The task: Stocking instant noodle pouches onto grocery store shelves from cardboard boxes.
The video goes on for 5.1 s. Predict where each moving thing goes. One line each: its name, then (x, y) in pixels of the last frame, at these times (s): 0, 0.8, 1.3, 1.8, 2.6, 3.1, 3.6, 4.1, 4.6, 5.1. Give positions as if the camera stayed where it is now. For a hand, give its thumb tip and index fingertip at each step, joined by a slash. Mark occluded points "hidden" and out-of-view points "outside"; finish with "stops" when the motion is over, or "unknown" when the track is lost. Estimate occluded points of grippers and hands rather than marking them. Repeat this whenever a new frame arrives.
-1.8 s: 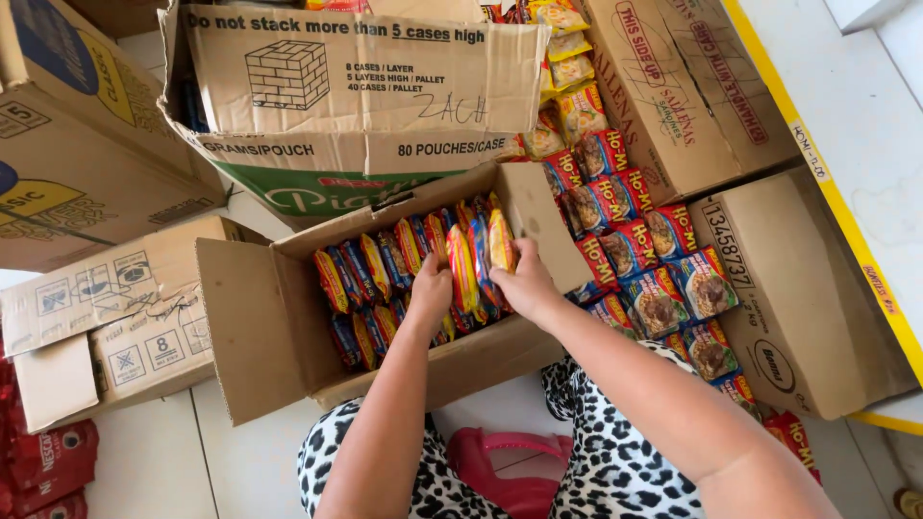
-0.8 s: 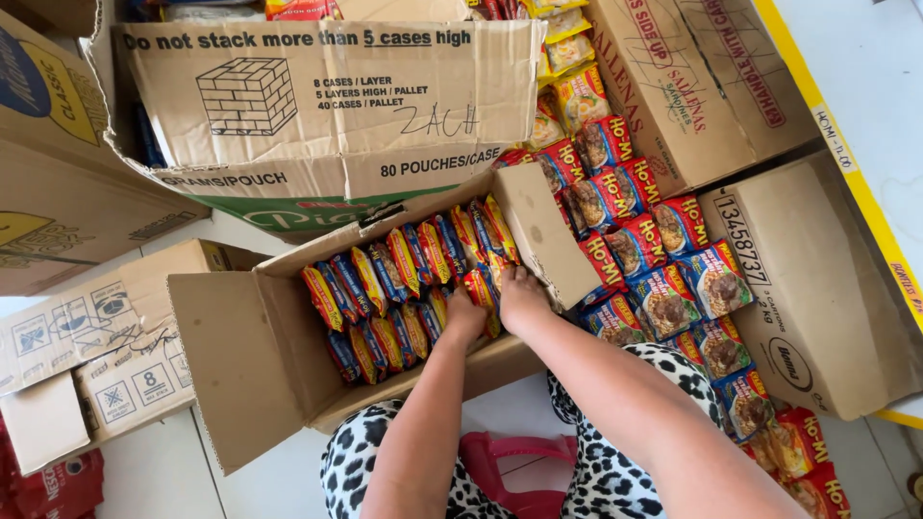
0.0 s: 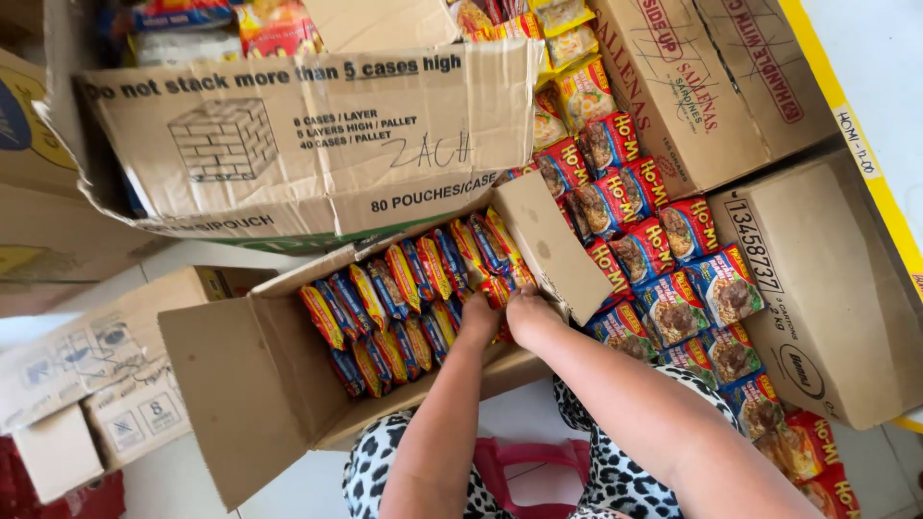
bunch of mixed noodle pouches: (499, 288) (485, 324) stops
yellow Payless noodle pouch: (584, 92) (584, 92) (584, 92) (576, 21) (599, 46) (581, 41) (584, 29) (582, 23) (587, 20) (601, 31)
red and blue Ho-Mi noodle pouch: (609, 143) (609, 143) (609, 143) (609, 143) (609, 143) (602, 87) (615, 42) (605, 41) (592, 43) (587, 40)
red and blue Ho-Mi noodle pouch: hidden hidden hidden hidden hidden hidden hidden (615, 88) (615, 88) (577, 132)
left hand: (502, 307)/(489, 300) (519, 295)/(516, 288) (525, 130)/(523, 132) (520, 134)/(510, 128) (532, 101)/(529, 112) (504, 88)/(526, 105) (500, 88)/(513, 93) (509, 97)/(514, 100) (530, 106)/(521, 111) (520, 97)/(520, 103)
right hand: (522, 309)/(523, 298) (537, 306)/(529, 296) (565, 112)/(570, 101) (549, 107)/(564, 88) (568, 144)/(572, 141) (573, 153)/(598, 120) (572, 126)/(599, 108) (561, 129)/(575, 110) (532, 141)/(564, 103) (569, 149)/(585, 129)

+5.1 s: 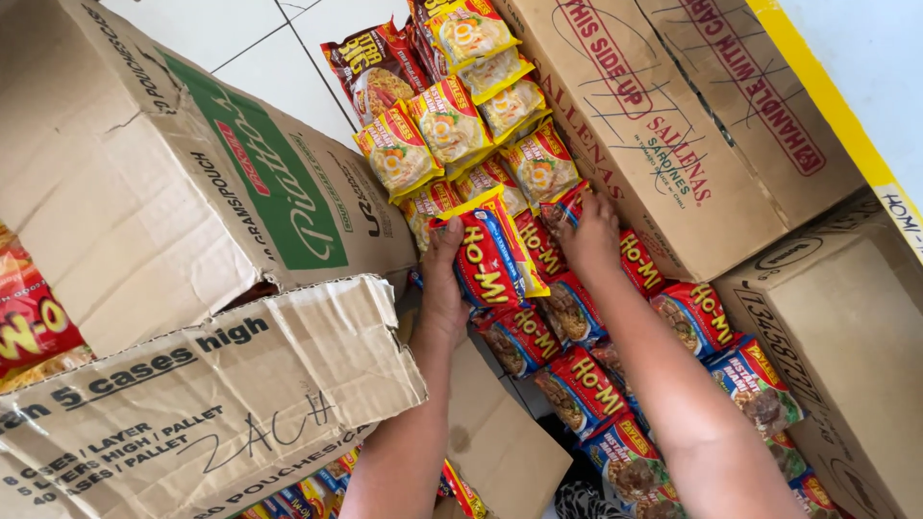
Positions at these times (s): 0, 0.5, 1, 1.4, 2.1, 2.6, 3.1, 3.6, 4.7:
yellow Payless noodle pouch: (512, 238) (509, 236) (517, 243) (515, 255) (532, 246) (569, 337) outside outside (413, 508)
red and blue Ho-Mi noodle pouch: (485, 261) (482, 258) (485, 261) (484, 265) (505, 246) (523, 395) outside outside outside
red and blue Ho-Mi noodle pouch: (567, 211) (559, 219) (539, 224) (536, 252) (554, 246) (607, 358) outside outside (412, 500)
left hand: (452, 223)/(464, 209) (452, 223)/(461, 211) (450, 225)/(472, 216) (454, 223)/(472, 217) (484, 232)/(488, 220) (499, 321)/(500, 310) outside (374, 510)/(377, 501) (418, 485)/(399, 467)
right hand: (562, 222)/(584, 191) (563, 235)/(581, 209) (555, 218)/(559, 200) (541, 236)/(526, 228) (576, 245)/(567, 235) (632, 347)/(630, 312) outside outside/(433, 499) outside/(426, 486)

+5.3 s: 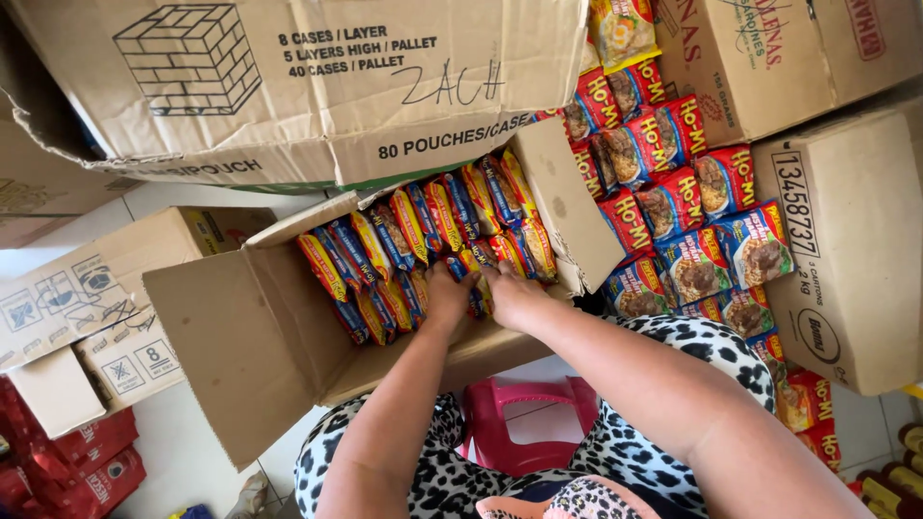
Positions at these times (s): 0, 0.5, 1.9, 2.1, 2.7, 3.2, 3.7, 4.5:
yellow Payless noodle pouch: (475, 277) (478, 258) hidden hidden hidden hidden hidden hidden
red and yellow Ho-Mi noodle pouch: hidden hidden (813, 446) (813, 446) (746, 408) (874, 464) (902, 472) (887, 456)
left hand: (476, 273)/(447, 261) (473, 259)/(454, 250) (837, 434)/(830, 423) (842, 485)/(827, 470) (799, 429)/(787, 409) (868, 451)/(823, 405) (880, 434)/(851, 375) (904, 426)/(834, 368)
right hand: (498, 301)/(485, 266) (506, 277)/(497, 259) (781, 433)/(789, 417) (755, 434)/(757, 428) (724, 413)/(726, 415) (817, 465)/(808, 439) (869, 471)/(876, 454) (748, 381)/(755, 374)

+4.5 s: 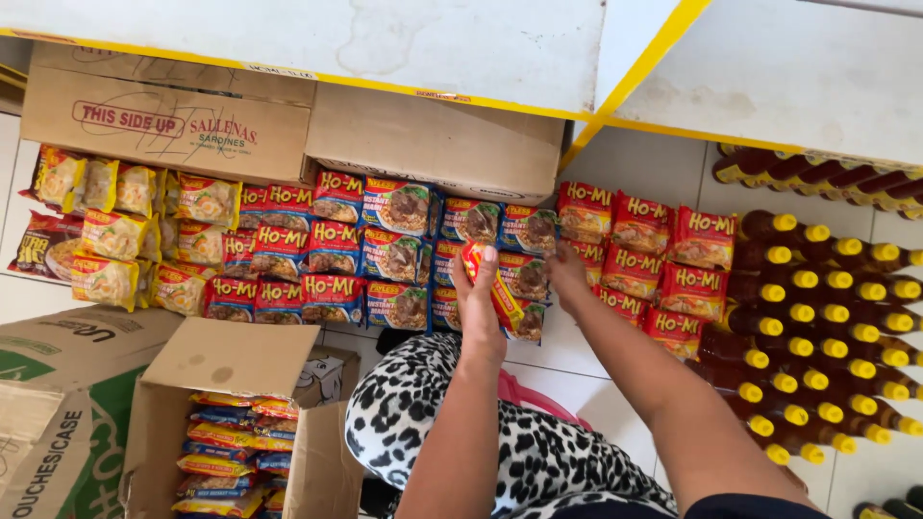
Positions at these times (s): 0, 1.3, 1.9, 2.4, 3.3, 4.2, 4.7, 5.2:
red and yellow Ho-Mi noodle pouch: (493, 285) (486, 290) (487, 278) (478, 296) (494, 266) (509, 253) (519, 244) (482, 265)
blue Payless noodle pouch: (529, 231) (517, 258) (518, 249) (516, 277) (522, 228) (531, 231) (537, 233) (419, 299)
blue Payless noodle pouch: (525, 320) (525, 320) hidden hidden (554, 316) (483, 273) (484, 281) (460, 290)
left hand: (487, 253)/(466, 247) (443, 264)/(490, 244) (459, 253)/(464, 247) (438, 272)/(453, 257) (435, 250)/(468, 233) (392, 274)/(451, 235) (454, 268)/(474, 240) (412, 275)/(406, 261)
right hand: (546, 258)/(549, 245) (518, 294)/(524, 249) (500, 323)/(520, 250) (510, 335)/(518, 265) (549, 307)/(555, 299) (535, 291)/(549, 282) (581, 257)/(570, 252) (515, 256)/(468, 258)

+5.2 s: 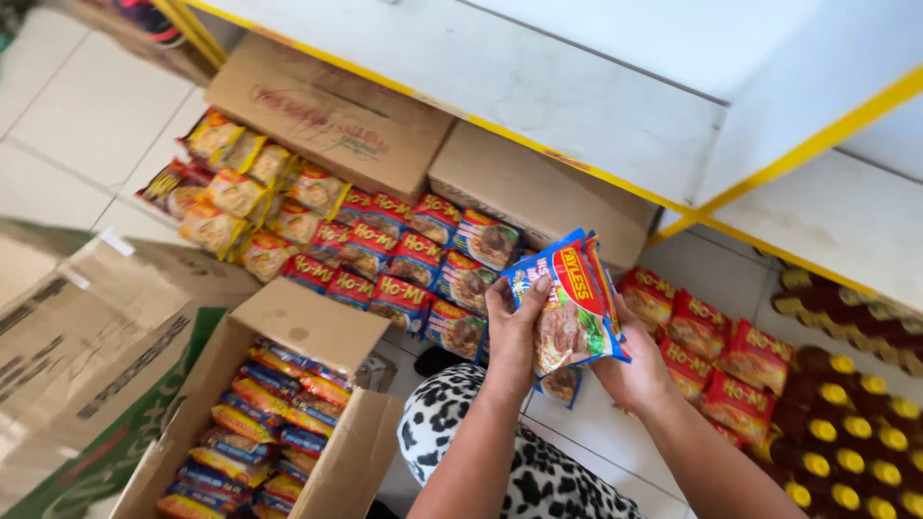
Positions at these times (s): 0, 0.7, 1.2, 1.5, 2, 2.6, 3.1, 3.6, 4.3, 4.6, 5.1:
red and yellow Ho-Mi noodle pouch: (600, 288) (369, 335) (287, 420) (309, 434) (296, 458) (300, 480) (334, 467) (347, 460) (343, 471) (344, 471) (328, 469)
blue Payless noodle pouch: (516, 310) (291, 357) (207, 444) (247, 451) (227, 472) (253, 488) (296, 470) (309, 460) (303, 470) (305, 467) (290, 471)
blue Payless noodle pouch: (565, 307) (300, 375) (241, 458) (272, 467) (252, 485) (268, 497) (304, 479) (316, 471) (306, 479) (308, 482) (290, 481)
left hand: (539, 280)/(524, 273) (291, 361)/(281, 348) (236, 445)/(249, 440) (271, 448)/(280, 447) (280, 453)/(260, 468) (314, 470)/(274, 500) (348, 464)/(301, 488) (362, 456)/(319, 482) (354, 482)/(314, 475) (364, 476)/(328, 477) (351, 479)/(292, 475)
right hand: (618, 296)/(573, 288) (355, 353)/(360, 304) (260, 429)/(271, 396) (287, 442)/(294, 417) (292, 463)/(293, 434) (326, 481)/(321, 462) (354, 469)/(352, 447) (350, 460)/(354, 444) (358, 469)/(345, 448) (347, 477)/(340, 447) (343, 468)/(336, 449)

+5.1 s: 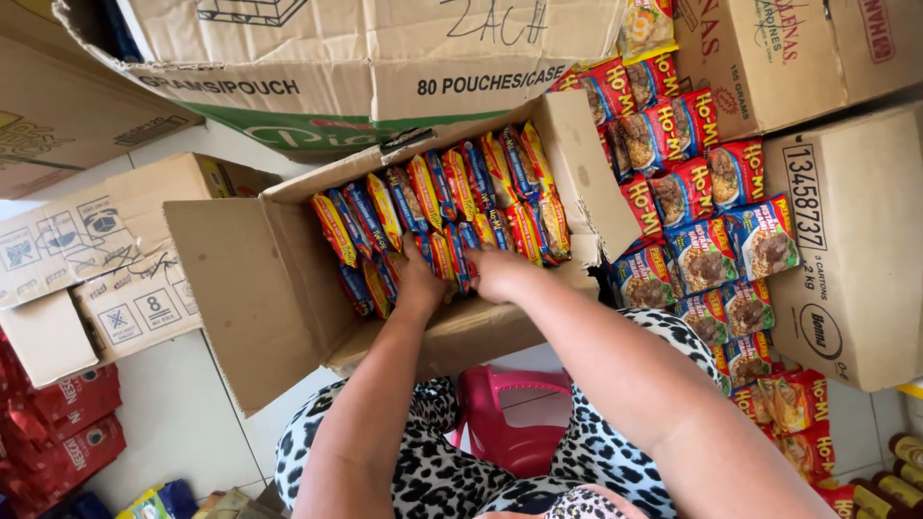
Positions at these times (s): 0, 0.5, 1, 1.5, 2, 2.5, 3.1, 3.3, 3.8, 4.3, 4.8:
red and yellow Ho-Mi noodle pouch: (441, 259) (445, 254) (463, 230) stops
blue Payless noodle pouch: (457, 257) (459, 254) (505, 249) (505, 249) (505, 249) (505, 249) hidden hidden hidden hidden hidden
blue Payless noodle pouch: (424, 251) (426, 248) (445, 250) (470, 253) (505, 257) (505, 257) hidden hidden hidden hidden hidden
red and yellow Ho-Mi noodle pouch: hidden hidden hidden (838, 452) (838, 452) (838, 452) (838, 452) (838, 452) (794, 445) (914, 430) outside
left hand: (452, 284)/(401, 231) (461, 291)/(405, 235) (462, 283)/(416, 240) (532, 209)/(519, 200) (840, 164)/(812, 154) (839, 146)/(822, 158) (912, 214)/(894, 219) (898, 237)/(878, 244) (877, 277)/(863, 277) (869, 319)/(848, 311) outside/(889, 261)
right hand: (473, 281)/(470, 255) (470, 289)/(475, 290) (504, 273)/(505, 269) (571, 211)/(558, 200) (756, 151)/(747, 144) (845, 181)/(844, 177) (875, 345)/(870, 339) (775, 409)/(773, 404) (704, 434)/(698, 445) (769, 415)/(770, 425) outside

